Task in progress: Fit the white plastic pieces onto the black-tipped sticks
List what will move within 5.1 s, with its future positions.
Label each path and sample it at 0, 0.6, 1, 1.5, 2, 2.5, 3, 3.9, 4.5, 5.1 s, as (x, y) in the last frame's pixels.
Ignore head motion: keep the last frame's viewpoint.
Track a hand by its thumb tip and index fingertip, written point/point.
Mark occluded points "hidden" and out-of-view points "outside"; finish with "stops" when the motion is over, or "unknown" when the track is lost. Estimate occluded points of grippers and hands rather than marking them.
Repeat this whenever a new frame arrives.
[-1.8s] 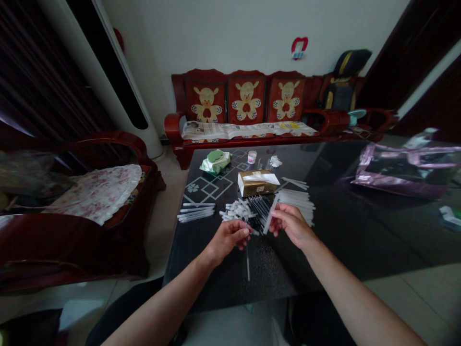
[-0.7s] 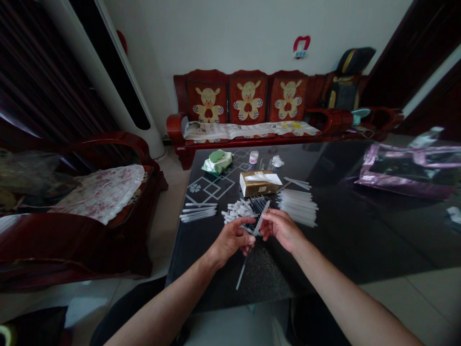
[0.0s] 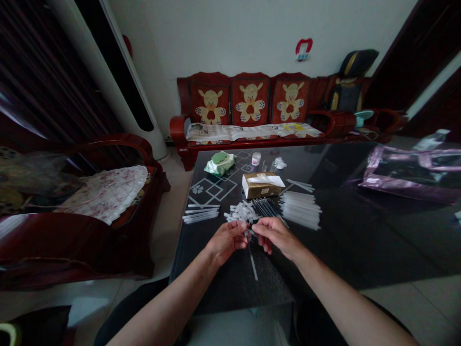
translucent white pen barrel: (249, 229) (243, 229) (225, 220) (229, 221) stops
left hand: (248, 225)/(249, 228) (247, 226)/(245, 229) (230, 216)/(230, 214) (236, 220)/(236, 220) (242, 223)/(241, 221) stops
right hand: (254, 227)/(256, 236) (248, 240)/(255, 250) (290, 213)/(293, 218) (286, 231)/(289, 233) (267, 230)/(264, 231) (258, 228)/(257, 225) (257, 229)/(256, 226) (255, 229)/(255, 227) (254, 224)/(254, 233) (255, 223)/(254, 229)

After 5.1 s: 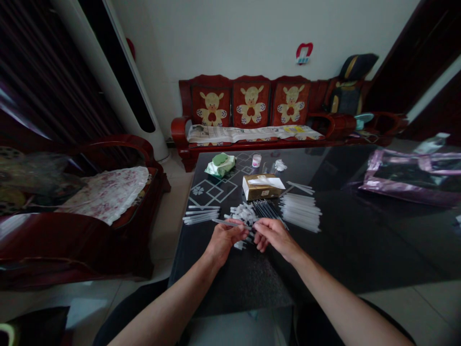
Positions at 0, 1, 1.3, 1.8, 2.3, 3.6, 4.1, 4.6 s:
translucent white pen barrel: (231, 224) (232, 225) (233, 226) (232, 225) (232, 224) (224, 225) (227, 225) (242, 243)
left hand: (244, 226)/(243, 225) (245, 227)/(244, 226) (245, 228)/(244, 226) (246, 228)/(244, 226) (245, 226)/(243, 226) (228, 213)/(229, 217) (230, 214)/(231, 218) (245, 225)/(252, 232)
right hand: (255, 225)/(254, 231) (254, 225)/(255, 236) (253, 229)/(254, 235) (254, 224)/(254, 235) (253, 228)/(253, 237) (256, 242)/(254, 243) (255, 242)/(254, 242) (267, 227)/(269, 224)

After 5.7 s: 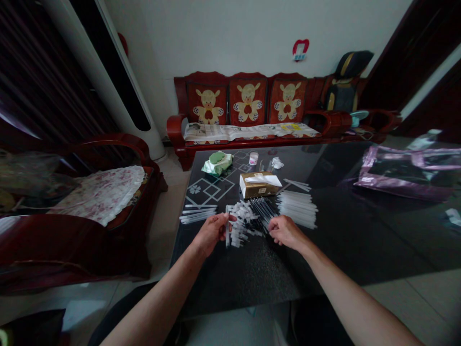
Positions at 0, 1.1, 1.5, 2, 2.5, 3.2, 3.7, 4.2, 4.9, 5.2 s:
translucent white pen barrel: (228, 228) (253, 217) (254, 218) (254, 224) (246, 229) (244, 228) (239, 227) stops
small white plastic piece: hidden hidden hidden (232, 231) (229, 219) stops
left hand: (230, 214)/(237, 220) (236, 245)/(239, 244) (234, 250)/(238, 251) (234, 234)/(237, 231) (229, 219)/(230, 218) (229, 217)/(230, 217) (227, 213)/(227, 215) stops
right hand: (271, 233)/(269, 233) (257, 225)/(260, 232) (257, 225)/(257, 232) (261, 231)/(258, 237) (260, 239)/(258, 245) (258, 236)/(257, 245) (246, 234)/(248, 239) (242, 235)/(243, 240) (240, 231)/(238, 243) (240, 231)/(238, 242)

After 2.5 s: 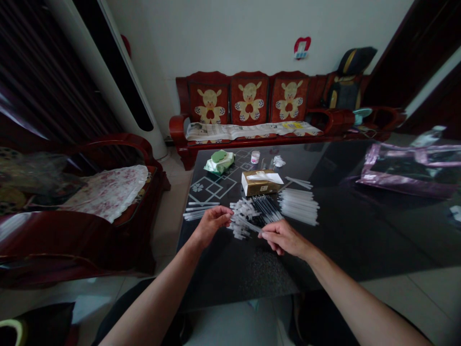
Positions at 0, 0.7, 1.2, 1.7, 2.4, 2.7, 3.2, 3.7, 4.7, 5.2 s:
translucent white pen barrel: (249, 225) (246, 224) (241, 222) (238, 223) (237, 223) (238, 223) (237, 223) (237, 224) (237, 223) (242, 221)
right hand: (262, 234)/(260, 240) (260, 232)/(259, 240) (248, 230)/(250, 234) (244, 231)/(245, 236) (243, 226)/(241, 238) (243, 226)/(241, 237) (244, 224)/(241, 234) (243, 227)/(243, 240) (244, 226)/(242, 238) (252, 227)/(255, 239)

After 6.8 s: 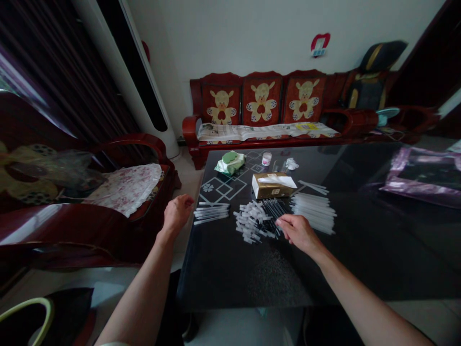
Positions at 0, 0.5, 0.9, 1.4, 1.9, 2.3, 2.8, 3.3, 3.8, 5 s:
translucent white pen barrel: hidden hidden (215, 210) (230, 201) (242, 210) (242, 212) (243, 211) (248, 219) (250, 219) (218, 209)
left hand: (192, 207)/(194, 204) (209, 216)/(210, 216) (211, 213)/(211, 214) (234, 211)/(235, 209) (249, 217)/(247, 217) (248, 216)/(246, 215) (250, 218)/(248, 216) (246, 215)/(248, 218) (246, 213)/(250, 218) (219, 210)/(220, 209)
right hand: (278, 221)/(281, 231) (286, 216)/(285, 225) (274, 234)/(272, 232) (262, 235)/(265, 236) (257, 236)/(258, 237) (258, 235)/(258, 234) (258, 234)/(258, 235) (260, 228)/(256, 229) (261, 227)/(254, 224) (263, 225)/(260, 234)

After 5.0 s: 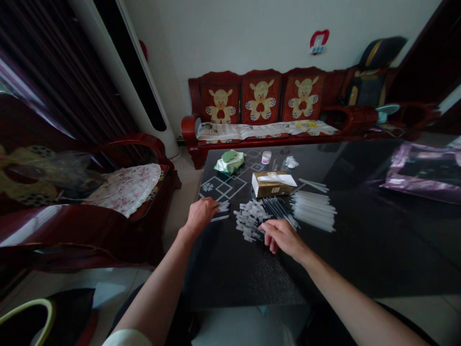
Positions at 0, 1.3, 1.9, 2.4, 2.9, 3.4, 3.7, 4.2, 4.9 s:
left hand: (219, 209)/(219, 208) (226, 215)/(229, 212) (242, 225)/(245, 225) (247, 240)/(250, 239) (247, 243)/(250, 243) (245, 230)/(246, 231) (250, 226)/(252, 217) (253, 233)/(255, 234) (252, 232)/(252, 234)
right hand: (263, 224)/(260, 232) (300, 215)/(297, 219) (284, 228)/(286, 232) (303, 210)/(302, 216) (301, 208)/(300, 212) (302, 209)/(302, 212) (289, 218)/(290, 224) (280, 225)/(281, 230) (312, 219)/(311, 222)

